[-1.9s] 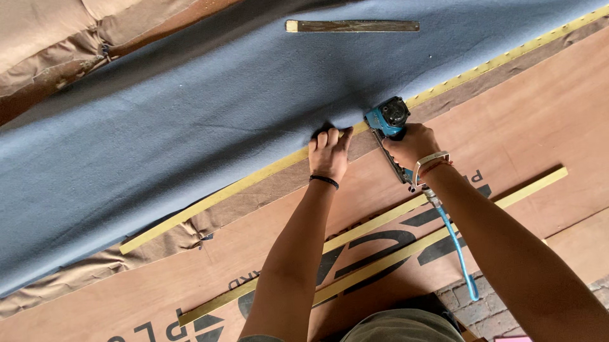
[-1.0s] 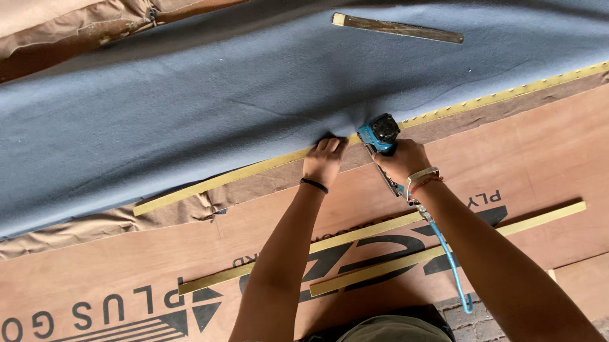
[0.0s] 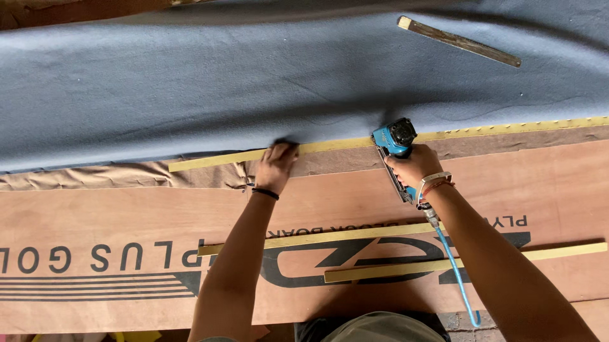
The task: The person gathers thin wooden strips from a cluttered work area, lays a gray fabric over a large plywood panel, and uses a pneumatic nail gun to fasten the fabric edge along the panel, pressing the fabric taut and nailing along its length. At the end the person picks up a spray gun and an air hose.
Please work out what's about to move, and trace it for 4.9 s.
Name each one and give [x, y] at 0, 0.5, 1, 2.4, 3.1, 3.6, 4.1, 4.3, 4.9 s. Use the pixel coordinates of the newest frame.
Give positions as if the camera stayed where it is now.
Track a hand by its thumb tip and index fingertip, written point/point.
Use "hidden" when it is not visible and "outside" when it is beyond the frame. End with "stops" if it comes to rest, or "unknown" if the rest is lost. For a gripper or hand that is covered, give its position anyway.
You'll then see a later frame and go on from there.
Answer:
blue pneumatic staple gun with hose: [398, 150] [374, 148] [343, 151] [330, 163] [290, 164] [272, 160] [262, 160] [249, 159] [218, 158]
left hand: [297, 156]/[300, 145] [289, 149]/[295, 144] [294, 148]/[296, 143] [241, 161]/[241, 158] [244, 165]/[245, 154] [238, 156]/[240, 151] [199, 157]/[201, 151] [200, 156]/[200, 151] [184, 157]/[184, 150]
right hand: [387, 159]/[392, 166] [366, 159]/[372, 168] [338, 160]/[347, 161] [320, 168]/[323, 180] [280, 174]/[288, 179] [264, 169]/[271, 179] [254, 170]/[260, 176] [241, 169]/[250, 176] [211, 170]/[221, 176]

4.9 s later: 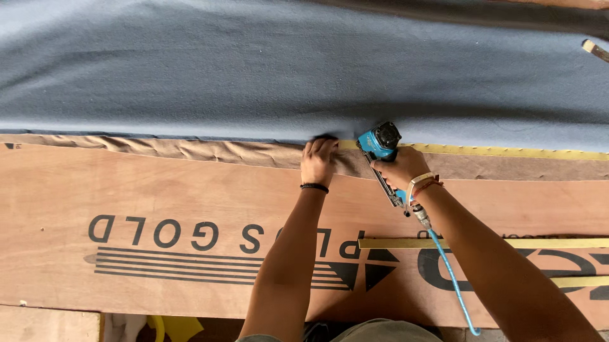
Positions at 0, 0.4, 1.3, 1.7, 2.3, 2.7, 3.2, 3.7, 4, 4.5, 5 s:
blue pneumatic staple gun with hose: [382, 153] [362, 152] [498, 255] [487, 234] [429, 154] [459, 171] [522, 258] outside outside outside outside
left hand: [329, 148]/[332, 141] [306, 155]/[308, 138] [321, 180]/[323, 171] [389, 221]/[375, 192] [394, 224]/[369, 182] [396, 228]/[373, 184] [388, 232]/[364, 188] [548, 314]/[535, 286] outside outside outside
right hand: [372, 164]/[380, 172] [354, 161]/[363, 170] [483, 255]/[485, 268] [473, 244]/[479, 246] [424, 165]/[426, 171] [445, 179]/[447, 184] [509, 259]/[504, 249] outside/[595, 326] outside outside outside

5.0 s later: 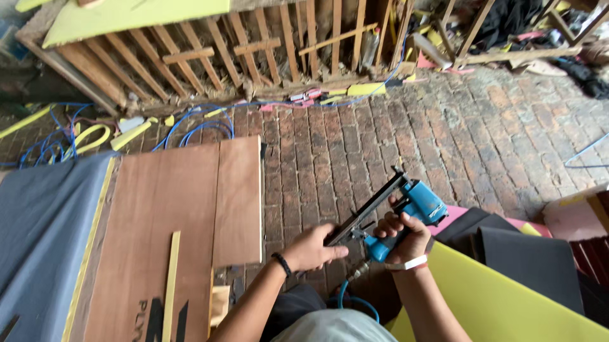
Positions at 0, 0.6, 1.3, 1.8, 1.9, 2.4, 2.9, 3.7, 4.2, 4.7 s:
blue pneumatic staple gun with hose: [404, 211] [396, 67] outside outside outside outside outside outside outside outside
left hand: [345, 252]/[340, 240] [328, 110]/[322, 118] outside/[322, 3] outside outside [306, 1]/[306, 6] outside outside outside outside
right hand: [405, 216]/[392, 202] [397, 70]/[389, 65] outside outside outside outside outside outside outside outside

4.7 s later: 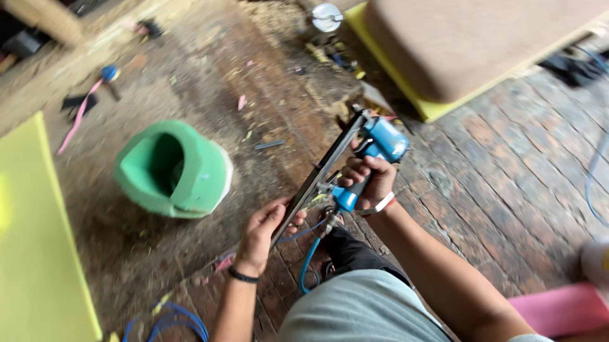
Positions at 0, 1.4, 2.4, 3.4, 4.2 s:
blue pneumatic staple gun with hose: [369, 154] [530, 243] outside outside outside
left hand: [278, 205]/[295, 196] [499, 215]/[503, 235] outside outside outside
right hand: [369, 158]/[354, 144] [519, 265]/[500, 250] outside outside outside

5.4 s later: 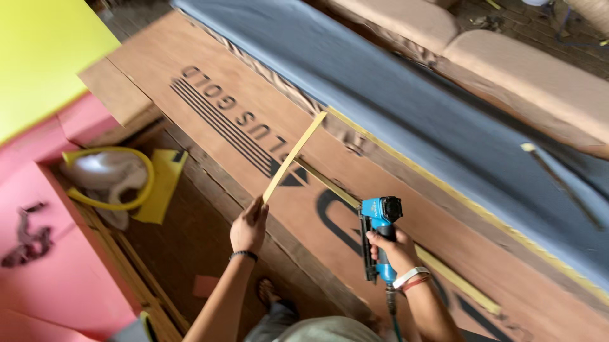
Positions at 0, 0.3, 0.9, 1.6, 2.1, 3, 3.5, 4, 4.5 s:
blue pneumatic staple gun with hose: [380, 226] [314, 204] [283, 149] [281, 179] [277, 184] [274, 179] [274, 181] [318, 151] [327, 140]
thin yellow wooden strip: [281, 173] [224, 189] [167, 135] [272, 107] [284, 124] [271, 111] [270, 110] stops
left hand: [267, 206]/[261, 199] [205, 202]/[205, 195] [170, 127]/[182, 122] [270, 102]/[281, 100] [305, 136]/[315, 134] [320, 141]/[328, 139] stops
right hand: [370, 234]/[374, 235] [302, 209]/[308, 210] [271, 150]/[276, 152] [267, 182]/[277, 186] [265, 189]/[272, 193] [262, 183]/[269, 187] [261, 184]/[268, 191] [306, 148]/[309, 156] [319, 141]/[316, 147]

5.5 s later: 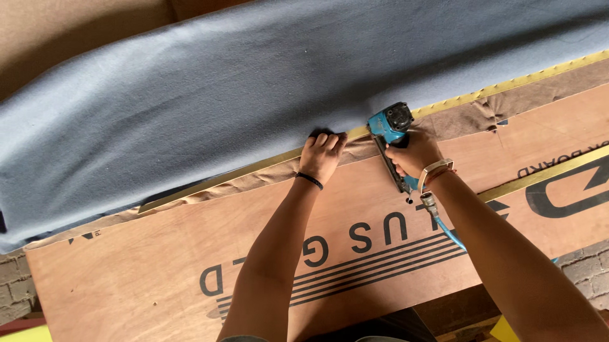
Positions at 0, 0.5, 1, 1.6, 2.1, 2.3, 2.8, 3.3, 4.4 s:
blue pneumatic staple gun with hose: [392, 135] [362, 143] [339, 145] [311, 151] [281, 157] [275, 160] [236, 166] [211, 172] [146, 177]
thin yellow wooden strip: [268, 163] [263, 162] [262, 161] [265, 156] [264, 156] [258, 155] [251, 150] stops
left hand: [336, 147]/[345, 133] [294, 157]/[296, 149] [294, 155]/[300, 146] [244, 168]/[249, 158] [237, 167]/[242, 160] [201, 176]/[205, 169] [201, 175]/[201, 167] [153, 185]/[154, 181] [131, 186]/[129, 179]
right hand: [383, 150]/[385, 152] [360, 153]/[365, 159] [335, 160]/[341, 167] [307, 165]/[315, 173] [282, 168]/[289, 176] [273, 175]/[280, 182] [236, 180]/[245, 187] [213, 187]/[221, 193] [153, 191]/[165, 194]

